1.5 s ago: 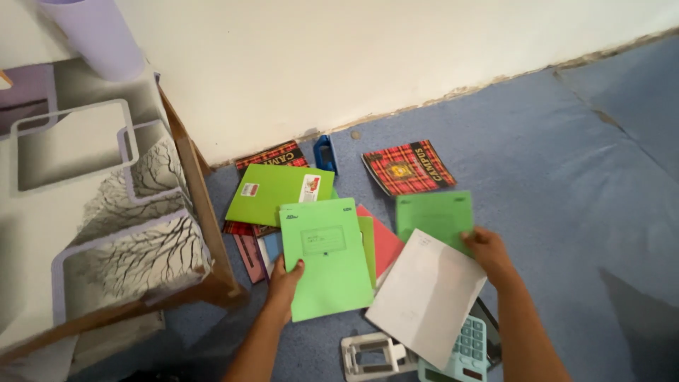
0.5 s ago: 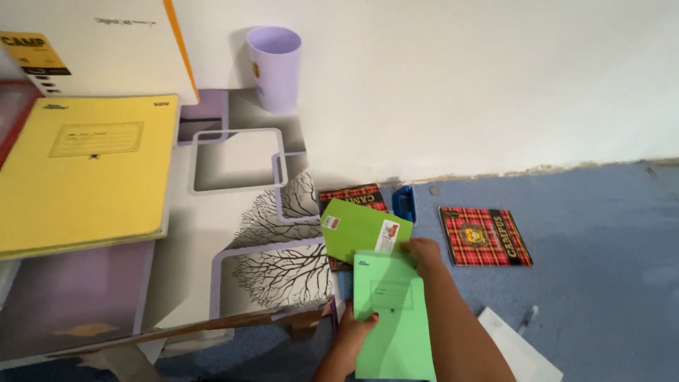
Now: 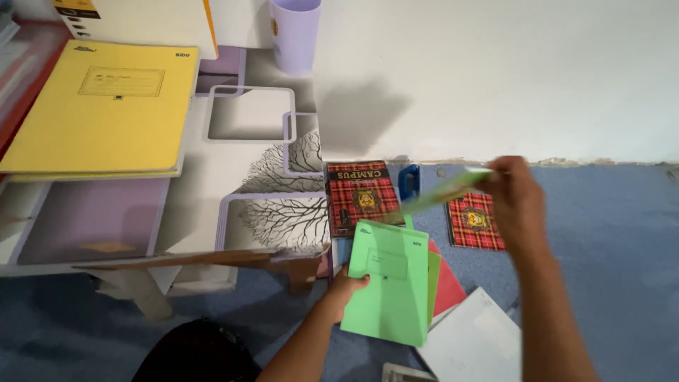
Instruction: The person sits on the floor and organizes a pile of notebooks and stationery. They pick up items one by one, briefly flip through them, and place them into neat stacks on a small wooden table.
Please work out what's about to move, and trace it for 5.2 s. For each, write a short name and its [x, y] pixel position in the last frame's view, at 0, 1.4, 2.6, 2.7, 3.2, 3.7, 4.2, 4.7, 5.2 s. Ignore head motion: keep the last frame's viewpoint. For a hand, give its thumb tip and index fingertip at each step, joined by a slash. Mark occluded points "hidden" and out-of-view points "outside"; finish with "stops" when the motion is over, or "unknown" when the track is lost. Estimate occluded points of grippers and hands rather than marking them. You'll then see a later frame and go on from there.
stack of green notebooks: [387, 282] [381, 300] [378, 297] [378, 296] [397, 297] [412, 301] [396, 297] [411, 299] [397, 293]
green notebook: hidden [509, 266] [435, 283] [436, 285] [429, 296] hidden hidden hidden hidden
lime green labeled notebook: [440, 194] [563, 326] stops
left hand: [370, 278]/[370, 269] [363, 292]/[365, 285] [351, 274]/[369, 280] [356, 276]/[370, 279] [368, 280]/[371, 278] [381, 287]/[369, 283] [357, 273]/[365, 276] [370, 282]/[368, 286] [360, 276]/[365, 281]
right hand: [492, 178]/[491, 176] [565, 268]/[561, 268] [468, 304]/[471, 321] [465, 306]/[471, 325] [457, 320]/[460, 334] [441, 321]/[447, 321] [544, 340]/[549, 327] [443, 320]/[453, 319] [549, 317]/[539, 310]

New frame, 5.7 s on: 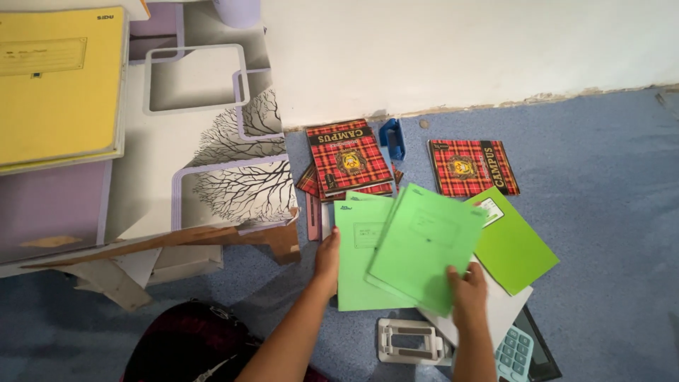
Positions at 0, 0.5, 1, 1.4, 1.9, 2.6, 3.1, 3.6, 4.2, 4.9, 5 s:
stack of green notebooks: [366, 255] [375, 255] [375, 254] [390, 250] [499, 218] [73, 78] [98, 124] [102, 136] outside [70, 96] [106, 105]
left hand: [336, 231]/[346, 236] [347, 236]/[349, 234] [342, 235]/[347, 236] [358, 238]/[353, 236] [423, 238]/[417, 192] unknown
right hand: [448, 266]/[454, 265] [495, 257]/[502, 251] [508, 258]/[512, 259] [437, 251]/[446, 253] [488, 248]/[487, 214] [232, 39]/outside [64, 74]/outside [224, 88]/[256, 65] outside [173, 107]/[214, 73] [189, 141]/[223, 103]

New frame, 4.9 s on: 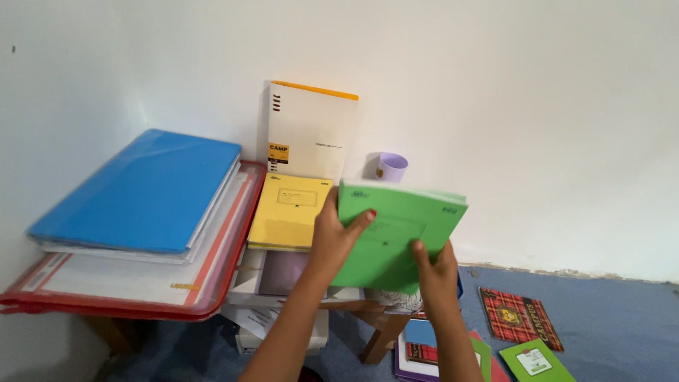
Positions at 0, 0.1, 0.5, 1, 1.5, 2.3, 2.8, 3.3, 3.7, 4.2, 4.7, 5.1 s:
stack of green notebooks: [393, 236] [395, 239] [367, 183] [308, 204] [296, 206] [295, 201] [296, 197] [293, 197] [296, 196] [307, 200] stops
left hand: [373, 215]/[356, 198] [369, 230]/[351, 214] [330, 211]/[302, 193] [288, 213]/[262, 202] [244, 197]/[237, 201] [259, 230]/[252, 184] [263, 233]/[250, 189] [264, 230]/[248, 196] [272, 236]/[244, 182] [307, 241]/[296, 195] outside outside/[462, 379]
right hand: [416, 244]/[422, 232] [412, 256]/[419, 243] [367, 225]/[378, 212] [326, 217]/[338, 215] [349, 199]/[318, 207] [319, 245]/[330, 211] [319, 237]/[331, 205] [319, 231]/[331, 208] [309, 241]/[333, 203] [336, 263]/[349, 237] outside outside

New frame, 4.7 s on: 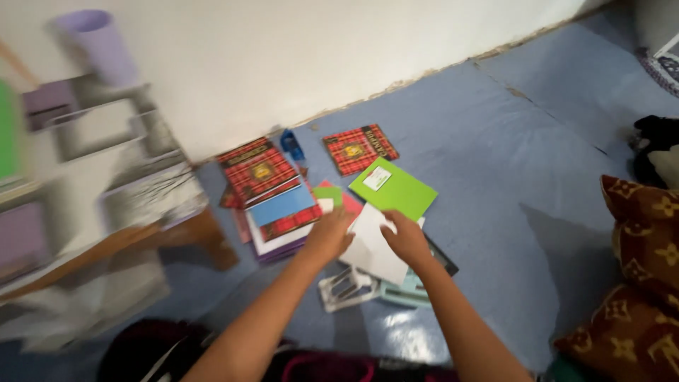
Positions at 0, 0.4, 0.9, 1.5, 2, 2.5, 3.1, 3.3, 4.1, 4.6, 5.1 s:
lime green labeled notebook: [394, 190] [394, 190] [394, 190] [394, 190] [394, 190] [390, 182] [342, 227] [339, 229] [363, 202] [362, 202] [371, 201]
lime green labeled notebook: [330, 198] [330, 213] [319, 181] [277, 229] [321, 204] [330, 213] [308, 193] [309, 189] hidden hidden hidden
left hand: [353, 236]/[352, 213] [331, 240]/[328, 224] [305, 183]/[303, 175] [260, 170]/[274, 173] [282, 213]/[278, 209] [308, 229]/[306, 229] [277, 214]/[300, 226] [316, 223]/[307, 212] [341, 196]/[320, 178] [340, 212]/[312, 196] [337, 221]/[315, 201]
right hand: [382, 228]/[385, 212] [400, 233]/[404, 217] [403, 230]/[401, 224] [401, 233]/[401, 229] [401, 233]/[401, 226] [401, 199]/[401, 195] [395, 177]/[388, 177] [359, 233]/[369, 220] [379, 199]/[385, 190] [365, 213]/[367, 202] [368, 224]/[373, 212]

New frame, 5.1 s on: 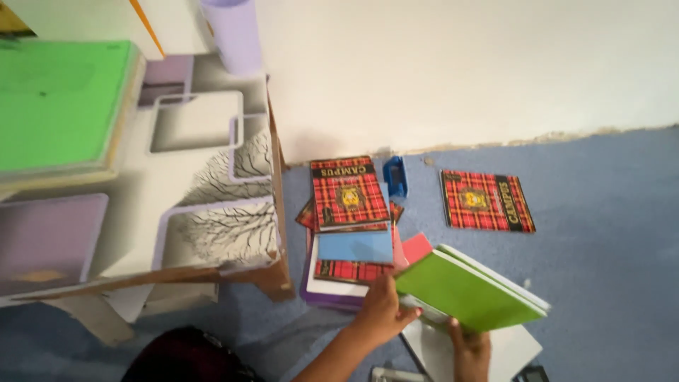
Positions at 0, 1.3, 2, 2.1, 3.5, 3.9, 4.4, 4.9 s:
lime green labeled notebook: [469, 291] [114, 98] [117, 92] [103, 95] stops
light blue labeled notebook: [355, 246] hidden hidden hidden [383, 225] [486, 264] [438, 269] [409, 269]
left hand: [418, 306]/[400, 268] outside outside outside [380, 248]/[377, 244] [423, 317]/[425, 301] [381, 285]/[390, 269] [295, 202]/[313, 190]
right hand: [453, 318]/[464, 302] [75, 139]/[105, 86] [66, 150]/[82, 82] [54, 162]/[90, 93] [419, 279]/[409, 274] [494, 290]/[490, 271] [453, 295]/[457, 276] [458, 248]/[460, 216]

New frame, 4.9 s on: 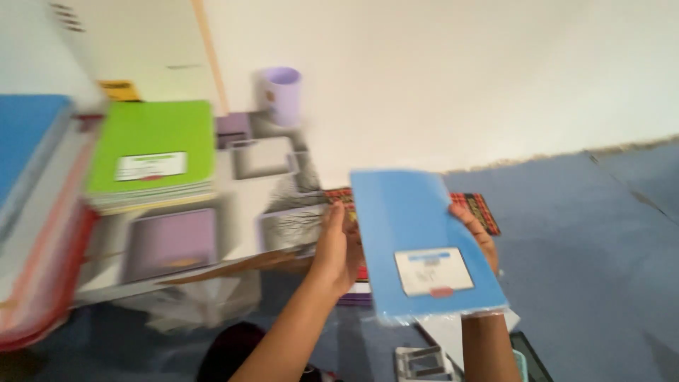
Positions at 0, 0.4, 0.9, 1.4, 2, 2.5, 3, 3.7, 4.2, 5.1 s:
light blue labeled notebook: [424, 244] [263, 148] [161, 147] [157, 146] [159, 152] stops
white notebook: [451, 334] [451, 334] [451, 334] [451, 334] [451, 334] [469, 334] [483, 285] [412, 208] [394, 224] [438, 260]
white booklet with pink picture: [367, 292] [367, 292] [367, 292] [367, 292] [367, 292] [367, 292] [367, 292] [367, 292] [381, 295] [406, 273]
left hand: [345, 204]/[353, 198] [193, 170]/[188, 142] [72, 168]/[69, 159] [86, 197]/[64, 172] [399, 263]/[410, 234] [431, 335]/[421, 314] [430, 288]/[431, 279] [385, 227]/[379, 213] [370, 251]/[371, 232] [396, 280]/[396, 275]
right hand: [454, 231]/[452, 210] [325, 174]/[319, 154] [195, 173]/[207, 156] [188, 184]/[202, 155] [363, 272]/[363, 242] [495, 349]/[511, 357] [496, 305]/[496, 298] [412, 274]/[414, 278] [397, 287]/[405, 287] [418, 325]/[414, 293]

